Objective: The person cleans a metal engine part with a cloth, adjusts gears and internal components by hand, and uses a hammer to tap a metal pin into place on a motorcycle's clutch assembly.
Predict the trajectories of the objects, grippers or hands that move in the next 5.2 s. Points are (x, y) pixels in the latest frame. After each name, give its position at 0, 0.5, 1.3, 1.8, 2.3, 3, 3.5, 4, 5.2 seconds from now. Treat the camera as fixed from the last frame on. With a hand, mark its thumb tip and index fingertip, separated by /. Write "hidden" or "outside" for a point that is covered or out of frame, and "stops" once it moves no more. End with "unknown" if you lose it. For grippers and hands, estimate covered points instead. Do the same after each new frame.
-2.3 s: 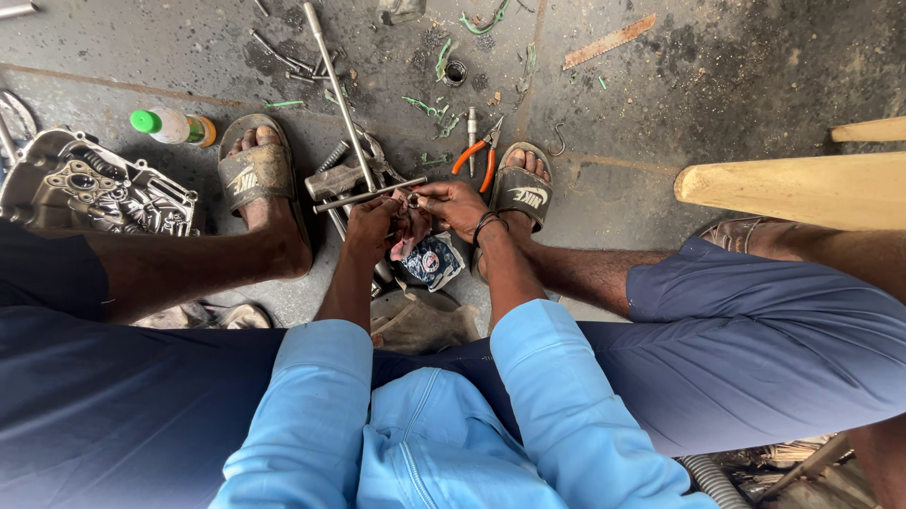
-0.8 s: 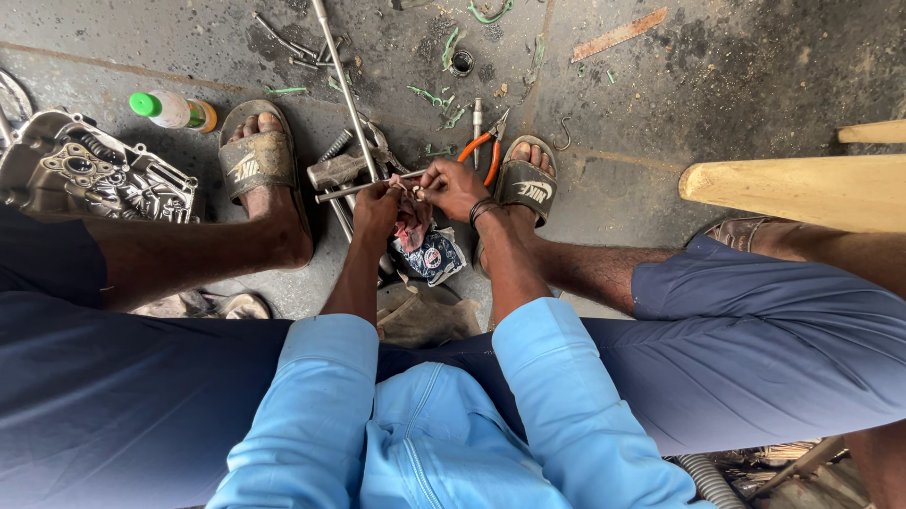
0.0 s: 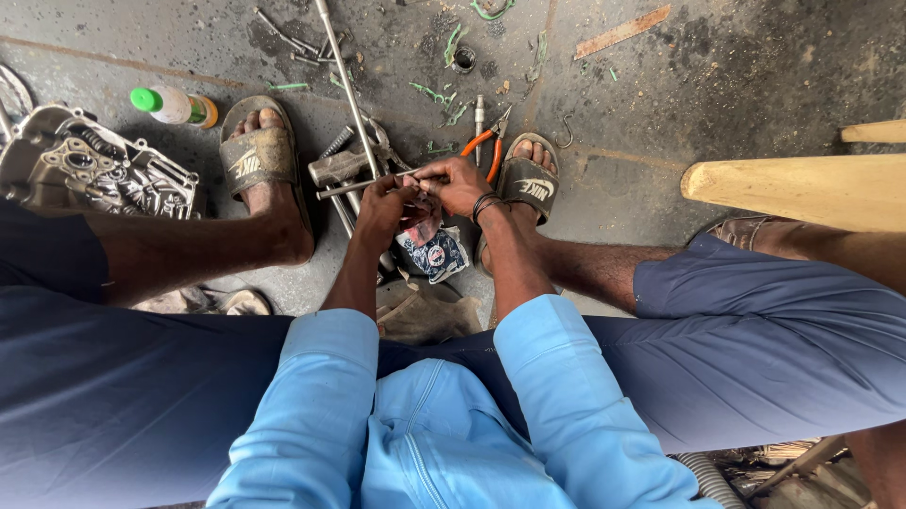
pink cloth rag: (422, 219) (424, 209) (421, 212) (420, 213) (430, 200) (417, 208) stops
thin metal washer: hidden hidden hidden hidden hidden hidden hidden (451, 126) outside
left hand: (413, 186)/(416, 187) (408, 182)/(411, 178) (413, 180)/(417, 178) (402, 180)/(410, 187) (431, 190)/(408, 197) (443, 161)/(435, 131) (434, 152)/(423, 128) (444, 153)/(433, 129) (488, 150)/(475, 139)
right hand: (420, 187)/(412, 176) (425, 180)/(422, 173) (419, 185)/(420, 177) (419, 192)/(419, 185) (439, 153)/(439, 150) (443, 132)/(442, 136) (472, 154)/(461, 140) (463, 115)/(455, 106) outside

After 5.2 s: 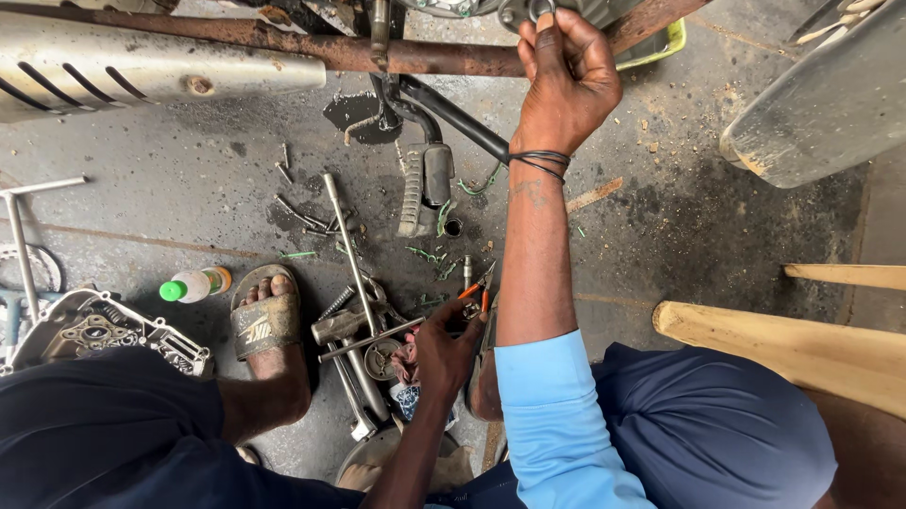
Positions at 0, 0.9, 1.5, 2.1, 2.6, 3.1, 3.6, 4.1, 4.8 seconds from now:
small metal lock nut: hidden hidden hidden hidden hidden hidden (402, 238) (530, 62) (532, 10)
thin metal washer: (542, 9) outside outside outside outside (538, 4) hidden hidden hidden
left hand: (482, 316)/(469, 301) (485, 318)/(471, 303) (480, 321)/(467, 305) (479, 321)/(467, 306) (480, 325)/(464, 309) (472, 320)/(460, 301) (400, 262)/(390, 221) (426, 280)/(455, 140) (422, 317)/(461, 192)
right hand: (548, 24)/(554, 14) (552, 3)/(557, 31) outside/(551, 44) (531, 4)/(555, 29) outside/(563, 20) (540, 9)/(581, 23) (396, 258)/(397, 219) (520, 75)/(539, 57) (520, 11)/(543, 10)

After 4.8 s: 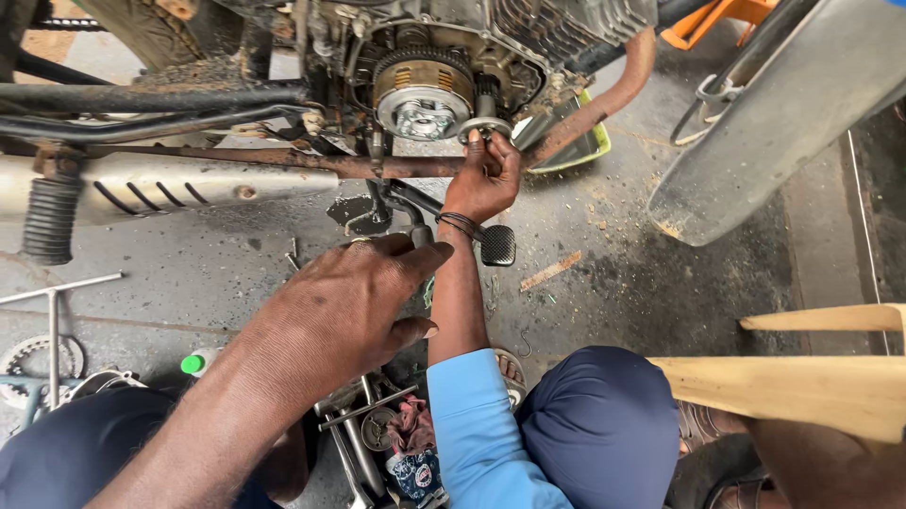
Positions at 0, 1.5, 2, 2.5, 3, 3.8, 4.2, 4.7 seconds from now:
left hand: (418, 337)/(441, 251) (423, 336)/(446, 246) (428, 334)/(447, 248) (426, 335)/(444, 250) (430, 336)/(451, 249) (435, 194)/(445, 177) (433, 187)/(469, 135) (443, 177)/(466, 146)
right hand: (476, 135)/(492, 134) (461, 153)/(491, 129) (454, 153)/(484, 124) (452, 153)/(485, 126) (456, 155)/(489, 125) (443, 171)/(475, 135) (459, 176)/(486, 137) (467, 182)/(485, 132)

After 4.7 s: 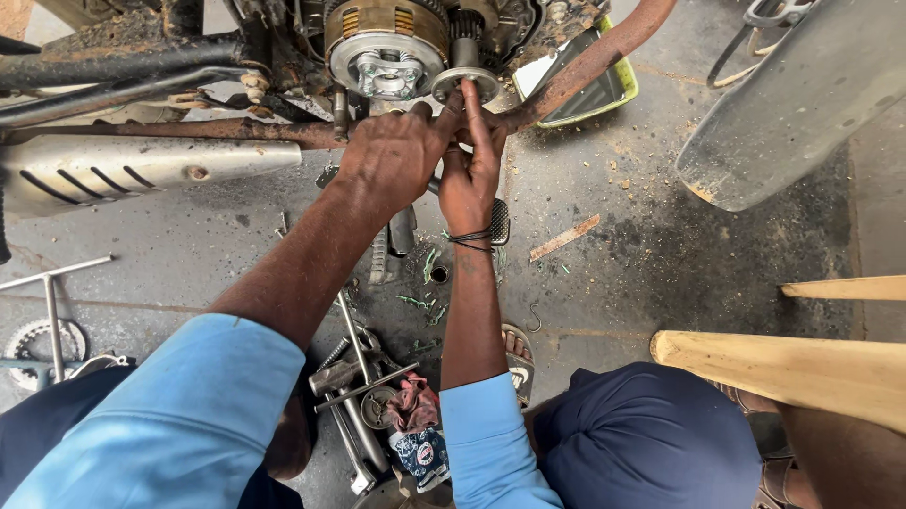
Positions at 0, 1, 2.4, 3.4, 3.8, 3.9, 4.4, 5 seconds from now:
left hand: (421, 144)/(447, 104) (419, 149)/(452, 81) (417, 148)/(442, 108) (408, 150)/(460, 89) (423, 153)/(455, 87) (421, 155)/(456, 85) (428, 141)/(424, 126) (421, 162)/(455, 84)
right hand: (452, 149)/(467, 85) (448, 139)/(473, 84) (455, 145)/(466, 80) (452, 154)/(460, 95) (449, 139)/(470, 92) (448, 135)/(473, 89) (438, 133)/(468, 85) (447, 140)/(475, 87)

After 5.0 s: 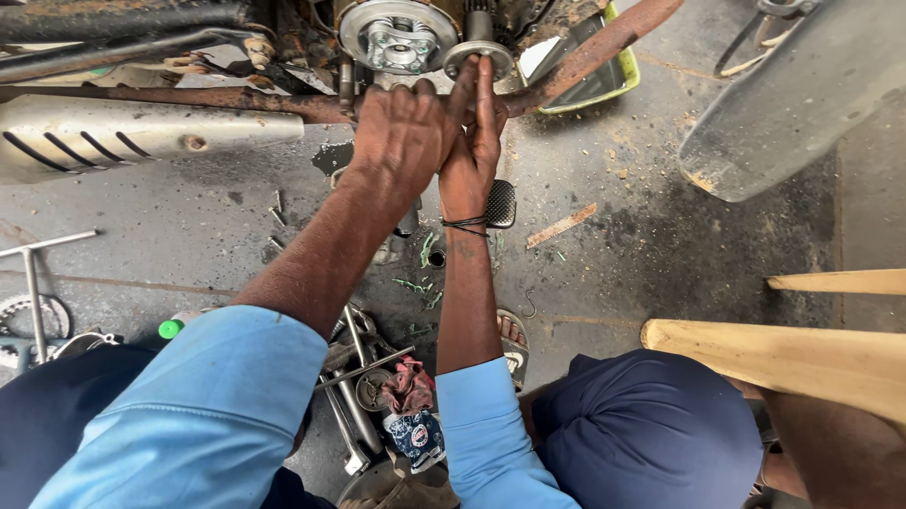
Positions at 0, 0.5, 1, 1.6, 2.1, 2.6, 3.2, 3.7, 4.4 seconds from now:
left hand: (425, 142)/(463, 60) (426, 126)/(449, 61) (430, 124)/(464, 57) (428, 127)/(462, 59) (427, 123)/(467, 55) (434, 130)/(460, 69) (430, 113)/(427, 42) (457, 136)/(448, 89) (468, 140)/(455, 119)
right hand: (453, 119)/(486, 64) (462, 108)/(480, 64) (463, 120)/(485, 68) (463, 122)/(482, 59) (461, 125)/(482, 67) (456, 118)/(482, 56) (458, 115)/(478, 58) (484, 104)/(481, 75) (483, 124)/(487, 108)

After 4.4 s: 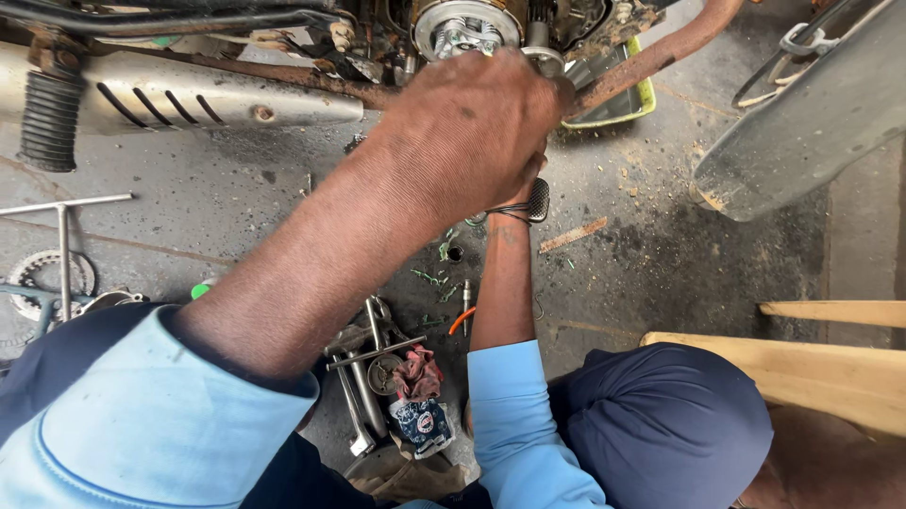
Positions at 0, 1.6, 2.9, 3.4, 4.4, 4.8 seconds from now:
pink cloth rag: (418, 373) (405, 384) (415, 277) (394, 245) (451, 155) (450, 153)
steel punch: (466, 304) (466, 304) (455, 278) (425, 300) (541, 86) (538, 89)
left hand: (540, 119)/(530, 101) (509, 236)/(528, 201) (403, 266)/(400, 266) (379, 236)/(388, 242) (467, 148)/(448, 148) (472, 165)/(445, 142)
right hand: (518, 130)/(522, 117) (411, 380)/(418, 374) (482, 276)/(480, 276) (439, 318)/(429, 319) (544, 111)/(542, 94) (540, 112)/(545, 92)

